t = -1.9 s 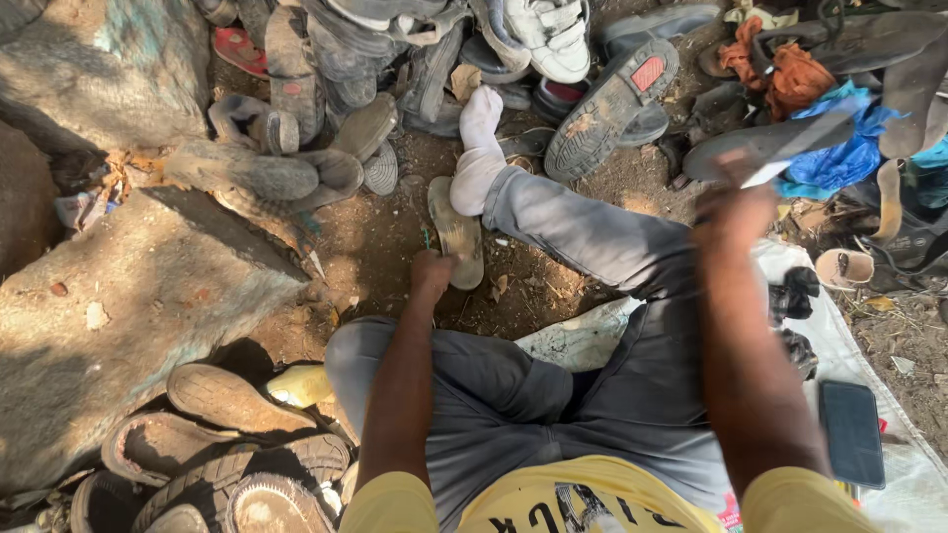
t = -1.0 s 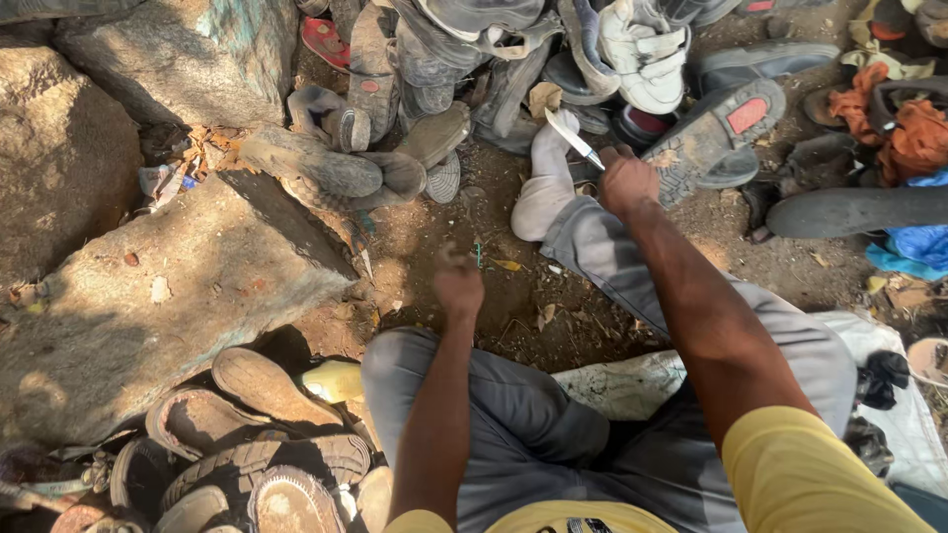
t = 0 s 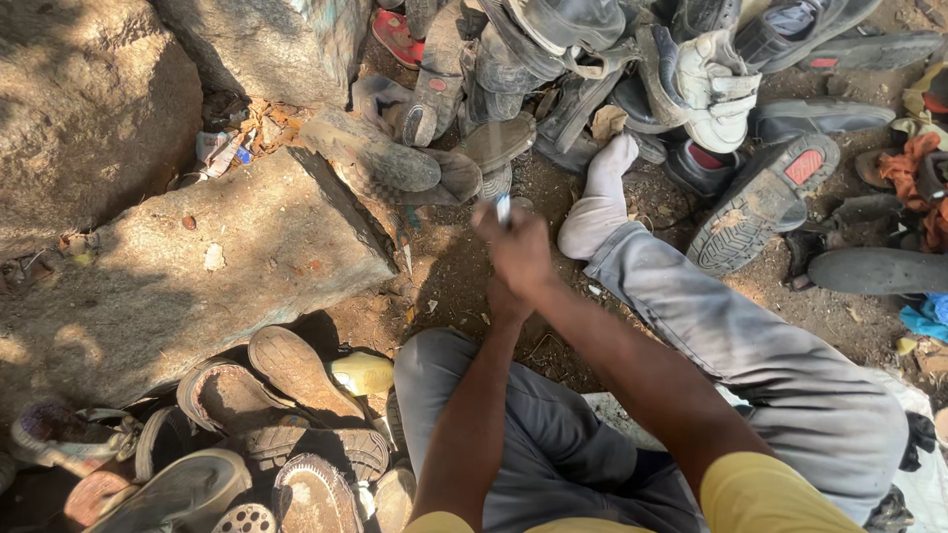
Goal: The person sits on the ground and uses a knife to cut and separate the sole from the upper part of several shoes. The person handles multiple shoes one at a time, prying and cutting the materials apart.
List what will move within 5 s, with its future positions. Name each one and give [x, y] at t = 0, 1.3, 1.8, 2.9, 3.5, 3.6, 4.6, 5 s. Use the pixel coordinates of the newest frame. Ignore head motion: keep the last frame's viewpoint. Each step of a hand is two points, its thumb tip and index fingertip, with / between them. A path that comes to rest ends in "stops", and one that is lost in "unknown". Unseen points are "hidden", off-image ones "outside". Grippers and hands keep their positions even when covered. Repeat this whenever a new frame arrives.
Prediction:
knife with pale blade: [502, 190] [624, 309] [584, 296] [576, 278] [567, 285] [561, 283] [568, 278] [545, 262]
worn gray-brown sandal: [493, 144] [527, 271] [533, 279] stops
left hand: [531, 262]/[525, 257] [558, 308]/[537, 274] [550, 295]/[543, 280] [549, 281]/[541, 271] [544, 285]/[535, 280] [543, 283]/[532, 280] [526, 279]/[501, 255] [528, 268]/[512, 249]
right hand: [482, 224]/[480, 219] [614, 343]/[611, 345] [600, 323]/[601, 320] [590, 302]/[594, 302] [578, 310]/[582, 307] [571, 298]/[577, 305] [583, 315]/[586, 295] [558, 293]/[561, 272]

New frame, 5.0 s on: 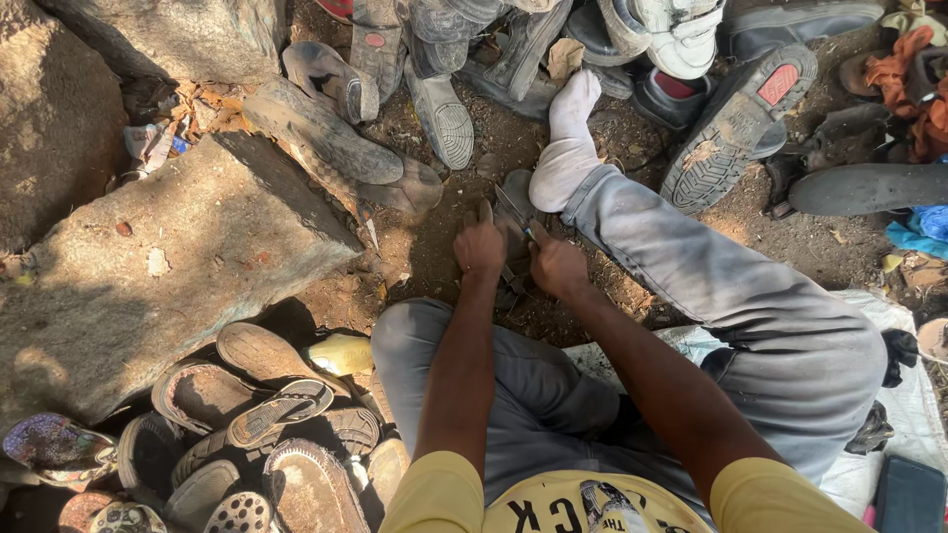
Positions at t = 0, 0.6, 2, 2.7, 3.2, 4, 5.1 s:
knife with pale blade: [515, 213] [505, 211] [555, 227] [540, 232] [533, 225] [535, 235] [539, 247]
left hand: [500, 222]/[483, 204] [489, 213]/[480, 206] [539, 269]/[525, 243] [530, 254]/[515, 245] [526, 251]/[514, 243] [523, 252]/[513, 247] [538, 283]/[517, 255]
right hand: [531, 244]/[534, 222] [517, 243]/[521, 224] [564, 255]/[568, 232] [558, 256]/[562, 239] [551, 245]/[549, 229] [550, 260]/[548, 250] [554, 270]/[557, 255]

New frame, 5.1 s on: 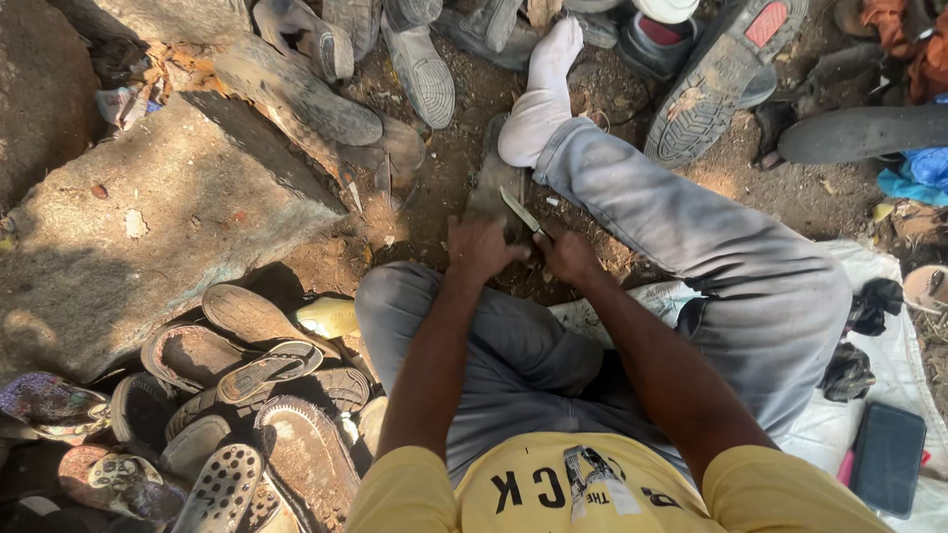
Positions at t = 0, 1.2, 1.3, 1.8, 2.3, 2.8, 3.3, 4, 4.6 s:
knife with pale blade: [521, 213] [521, 238] [519, 235] [515, 250] [498, 229] [521, 217] [492, 216] [511, 244] [518, 222]
left hand: [520, 248]/[500, 222] [499, 230]/[485, 229] [498, 236]/[485, 234] [493, 235]/[477, 235] [493, 238]/[478, 239] [493, 234]/[485, 227] [496, 241]/[499, 236] [502, 231]/[501, 232] [456, 216]/[433, 203]
right hand: [536, 235]/[540, 221] [531, 260]/[536, 253] [532, 258]/[537, 252] [529, 270]/[536, 243] [514, 262]/[522, 240] [528, 253]/[534, 238] [517, 246]/[508, 218] [522, 265]/[519, 241] [530, 253]/[533, 228]

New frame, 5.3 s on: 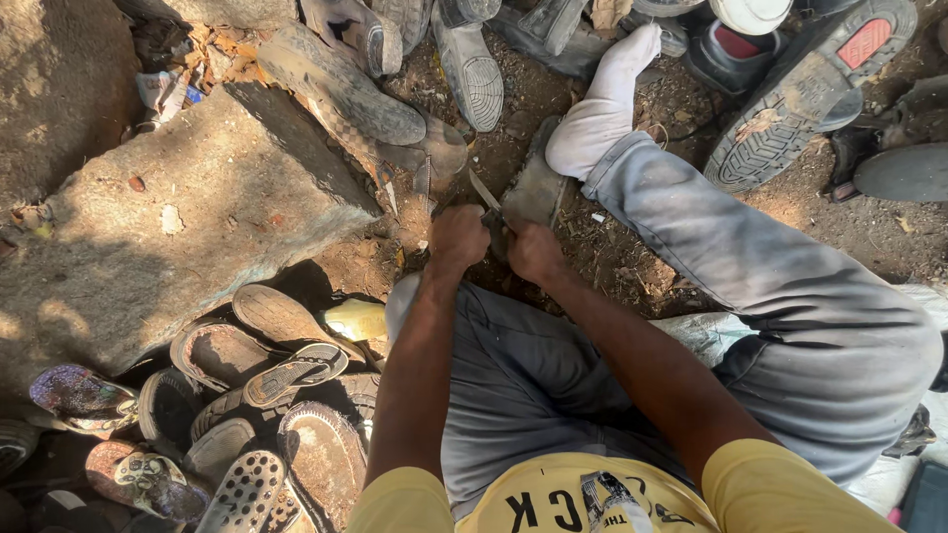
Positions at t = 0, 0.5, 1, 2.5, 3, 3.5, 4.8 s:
knife with pale blade: [489, 198] [500, 226] [496, 219] [609, 273] [613, 221] [635, 239] [520, 229]
worn gray-brown sandal: [533, 190] [533, 190] [533, 190] [533, 190] [549, 195] [106, 449] hidden
dark lace-up shoe with red heel patch on sole: [809, 95] [809, 95] [809, 95] [809, 95] [809, 95] [809, 95] [517, 186]
left hand: [481, 228]/[482, 220] [486, 237]/[492, 221] [490, 232]/[491, 219] [783, 162]/[765, 117] [549, 200]/[511, 203] [248, 482]/[250, 436] [431, 183]/[443, 170]
right hand: [507, 231]/[504, 215] [525, 261]/[520, 243] [522, 261]/[525, 248] [610, 297]/[614, 271] [622, 269]/[632, 270] [637, 270]/[651, 236] [568, 209]/[571, 201]

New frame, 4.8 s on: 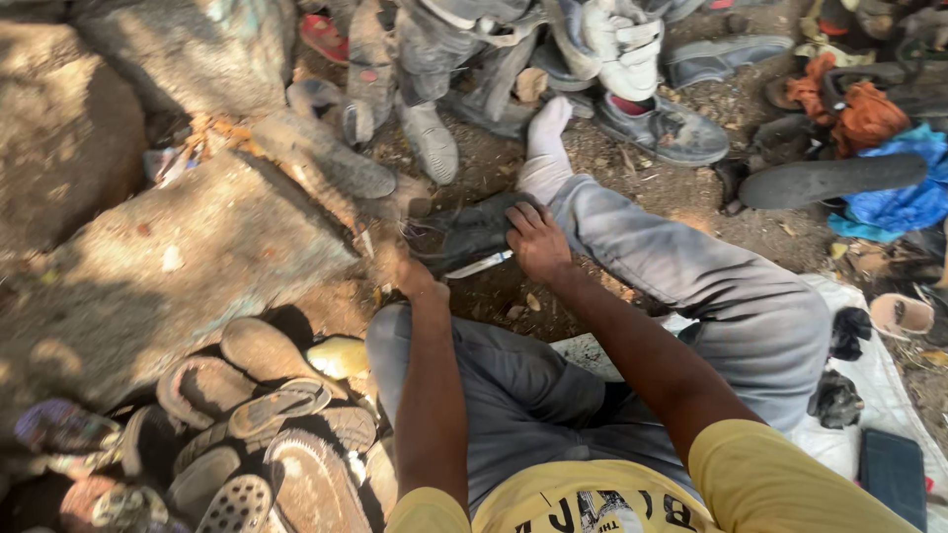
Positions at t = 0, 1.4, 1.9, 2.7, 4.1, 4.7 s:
knife with pale blade: [478, 265] [525, 243] [509, 248] [513, 258] [492, 295] [497, 292]
dark lace-up shoe with red heel patch on sole: [471, 232] [493, 224] [495, 220] [503, 220] [509, 217] [513, 222]
left hand: [397, 243]/[407, 232] [483, 250]/[479, 247] [494, 256]/[490, 253] [494, 247]/[485, 245] [500, 242]/[495, 242] [500, 242]/[499, 243]
right hand: [516, 241]/[516, 234] [533, 266]/[545, 263] [527, 263]/[534, 255] [521, 297]/[530, 260] [492, 316]/[501, 313] [488, 297]/[485, 300]

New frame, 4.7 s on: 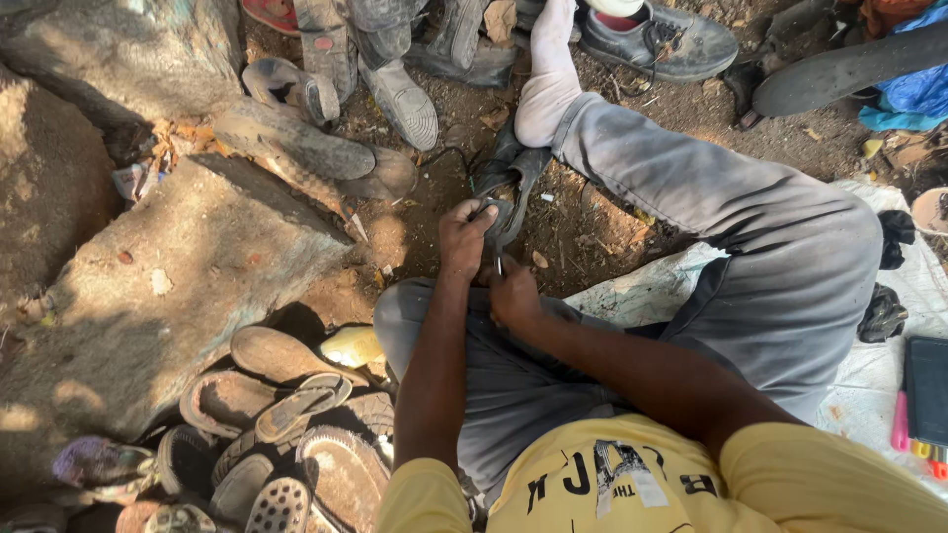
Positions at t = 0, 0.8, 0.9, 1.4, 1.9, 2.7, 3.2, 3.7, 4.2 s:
knife with pale blade: [498, 264] [492, 263] [495, 268] [551, 288] [572, 246] [531, 224] [519, 218] [544, 209] [541, 211]
dark lace-up shoe with red heel patch on sole: [507, 185] [510, 187] [504, 186] [525, 219] [484, 219] [454, 181] [458, 180] [472, 196] [484, 222]
left hand: [495, 209]/[494, 210] [495, 224]/[494, 213] [486, 243]/[491, 220] [525, 269]/[518, 273] [544, 257]/[550, 249] [506, 176]/[498, 189] [483, 160]/[484, 164] [516, 196]/[510, 195] [522, 183]/[519, 184]
right hand: [489, 270]/[487, 273] [485, 264]/[479, 271] [491, 274]/[488, 283] [548, 296]/[552, 286] [581, 267]/[587, 259] [538, 237]/[542, 228] [528, 245]/[534, 242] [545, 223]/[552, 214] [542, 221]/[549, 209]

